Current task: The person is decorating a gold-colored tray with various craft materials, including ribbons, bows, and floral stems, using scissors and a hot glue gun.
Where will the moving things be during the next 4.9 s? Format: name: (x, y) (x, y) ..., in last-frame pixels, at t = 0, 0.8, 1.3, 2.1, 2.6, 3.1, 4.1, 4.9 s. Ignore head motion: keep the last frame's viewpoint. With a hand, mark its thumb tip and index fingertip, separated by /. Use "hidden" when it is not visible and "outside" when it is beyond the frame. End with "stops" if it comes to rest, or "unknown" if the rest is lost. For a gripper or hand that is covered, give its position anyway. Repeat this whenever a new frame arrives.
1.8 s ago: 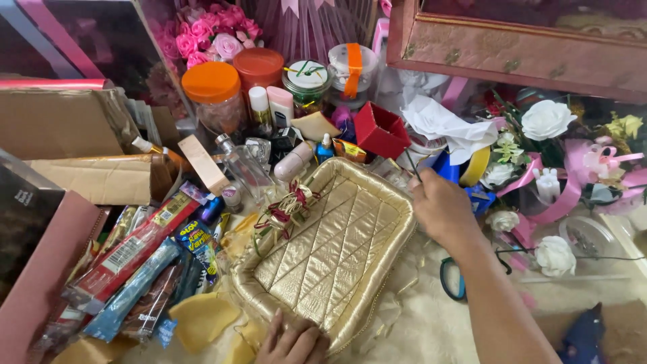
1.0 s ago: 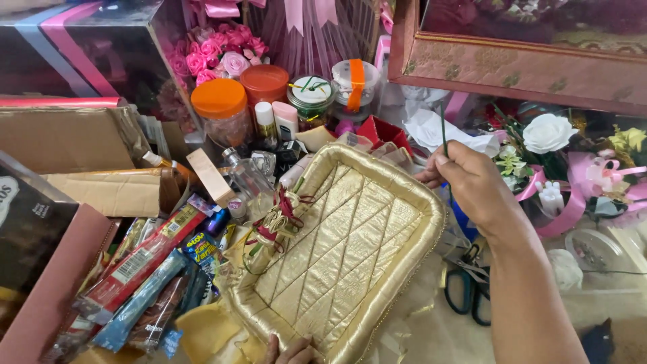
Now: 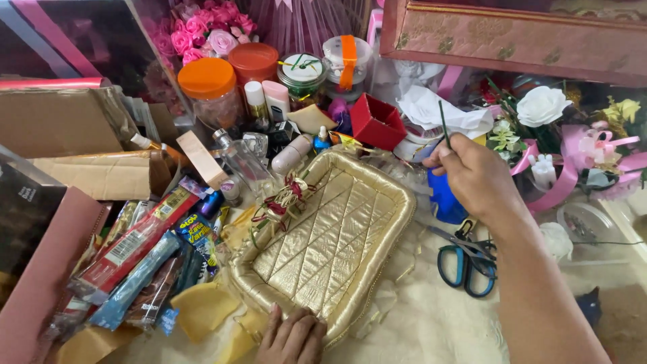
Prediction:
green floral stem: (446, 133) (491, 301) (438, 299) stops
blue hot glue gun: (589, 308) (589, 308) (589, 308) (540, 346) (380, 354) (382, 310) (374, 302) (366, 317)
left hand: (319, 332)/(323, 323) (353, 358)/(350, 361) outside/(362, 351) outside/(362, 360) outside/(358, 361) outside/(358, 359) (355, 359)/(354, 358) outside/(356, 358)
right hand: (440, 148)/(440, 168) (478, 268)/(472, 278) (576, 348)/(581, 335) outside/(532, 361) outside/(429, 356) (433, 344)/(437, 330) (428, 335)/(438, 341) (422, 351)/(434, 359)

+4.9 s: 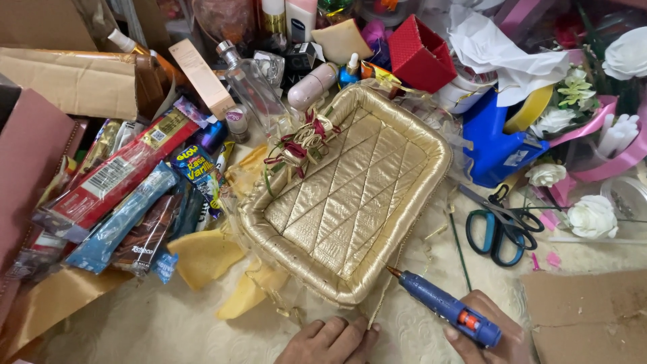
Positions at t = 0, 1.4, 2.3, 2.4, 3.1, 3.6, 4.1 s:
blue hot glue gun: (446, 305) (421, 338) (409, 343) (409, 343) (420, 338) (440, 320) (448, 294)
left hand: (363, 330)/(374, 325) (372, 350)/(371, 323) stops
right hand: (445, 323)/(454, 330) (427, 347)/(434, 355) (418, 355)/(416, 343) (420, 352)/(418, 346) (440, 350)/(436, 352) (434, 335)/(446, 341) (445, 310)/(458, 315)

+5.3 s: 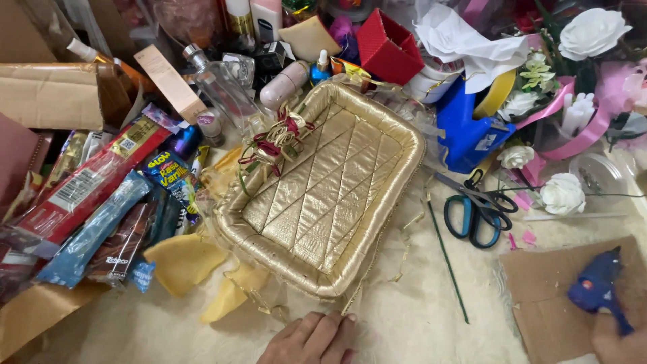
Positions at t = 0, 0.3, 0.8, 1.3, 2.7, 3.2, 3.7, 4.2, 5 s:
green floral stem: (448, 261) (448, 261) (444, 241) (501, 252) (420, 192) (400, 192) (440, 207) (430, 218) (425, 216)
left hand: (355, 343)/(350, 318) (352, 343)/(347, 318) (352, 344)/(344, 322) (350, 339)/(342, 319) (350, 341)/(340, 319) (349, 339)/(340, 320) (349, 340)/(337, 319) (350, 343)/(342, 319) (351, 342)/(342, 321)
right hand: (605, 310)/(619, 290) (480, 264)/(485, 266) (450, 253)/(458, 258) (504, 253)/(502, 260) (428, 214)/(427, 188) (421, 217)/(415, 198) (418, 232)/(414, 228) (406, 242)/(404, 238) (396, 238)/(394, 234)

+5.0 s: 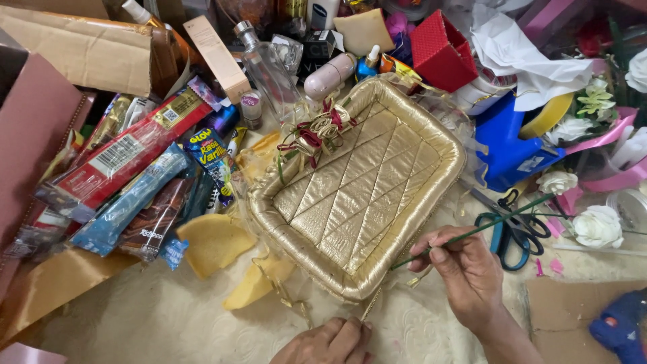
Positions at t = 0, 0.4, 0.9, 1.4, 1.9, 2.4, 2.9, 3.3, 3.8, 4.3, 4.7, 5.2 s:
green floral stem: (475, 232) (490, 221) (501, 218) (501, 214) (504, 214) (524, 215) (508, 216) (492, 219) (489, 222) (525, 213) (490, 214) (507, 206)
right hand: (438, 250)/(437, 245) (453, 243)/(451, 238) (461, 238)/(462, 232) (461, 232)/(462, 227) (463, 228)/(463, 223) (473, 231)/(473, 225) (462, 234)/(464, 228) (448, 234)/(451, 229) (447, 237)/(448, 232) (473, 232)/(474, 225) (448, 231)/(450, 226) (464, 220)/(464, 217)

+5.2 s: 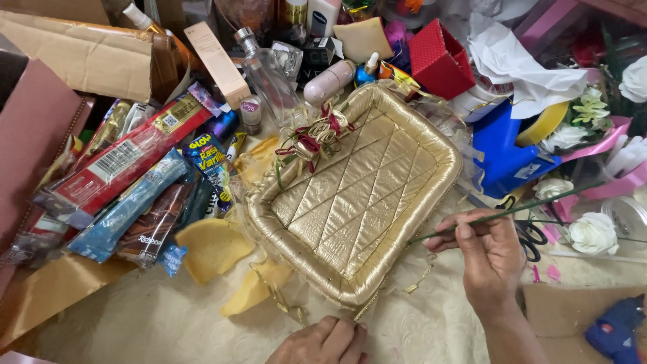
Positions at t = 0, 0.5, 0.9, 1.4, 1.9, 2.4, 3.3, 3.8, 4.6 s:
green floral stem: (504, 212) (515, 219) (466, 243) (460, 246) (454, 248) (441, 261) (433, 276) (431, 271) (477, 270)
left hand: (366, 343)/(357, 325) (365, 342)/(356, 325) (368, 344)/(357, 324) (358, 340)/(348, 350) (355, 335)/(347, 334) (352, 333)/(348, 325) (347, 311)/(335, 302) (319, 300)/(325, 273) (356, 324)/(357, 296)
right hand: (462, 225)/(462, 223) (468, 237)/(468, 232) (432, 265)/(431, 262) (427, 266)/(426, 263) (421, 269)/(419, 267) (412, 282)/(409, 278) (401, 295)/(398, 292) (397, 293)/(394, 288) (447, 293)/(446, 286)

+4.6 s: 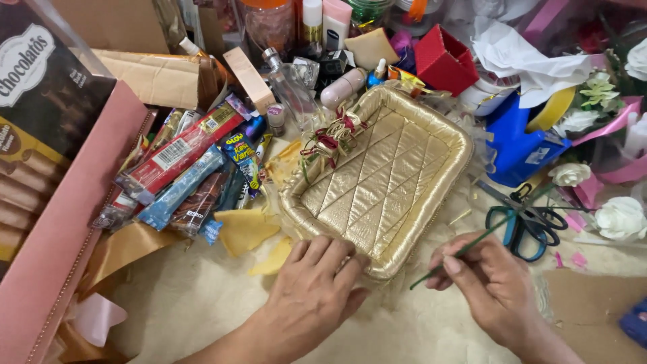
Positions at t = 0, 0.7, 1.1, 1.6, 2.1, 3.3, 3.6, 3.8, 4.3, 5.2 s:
green floral stem: (478, 239) (441, 277) (445, 266) (426, 280) (453, 277) (406, 316) (435, 299) (438, 295) (426, 305) (395, 317)
left hand: (366, 289)/(365, 261) (388, 294)/(381, 297) (380, 299)/(376, 302) (392, 304)/(388, 299) (366, 308)/(360, 320) (359, 313)/(362, 311) (375, 314)/(378, 305) (379, 312)/(377, 303) (377, 311)/(378, 309) (367, 310)/(374, 306)
right hand: (451, 262)/(449, 255) (440, 282)/(431, 258) (455, 276)/(451, 269) (417, 280)/(418, 269) (440, 286)/(452, 291) (395, 318)/(400, 321) (415, 303)/(415, 308) (420, 304)/(419, 310) (414, 314)/(402, 299) (396, 320)/(390, 320)

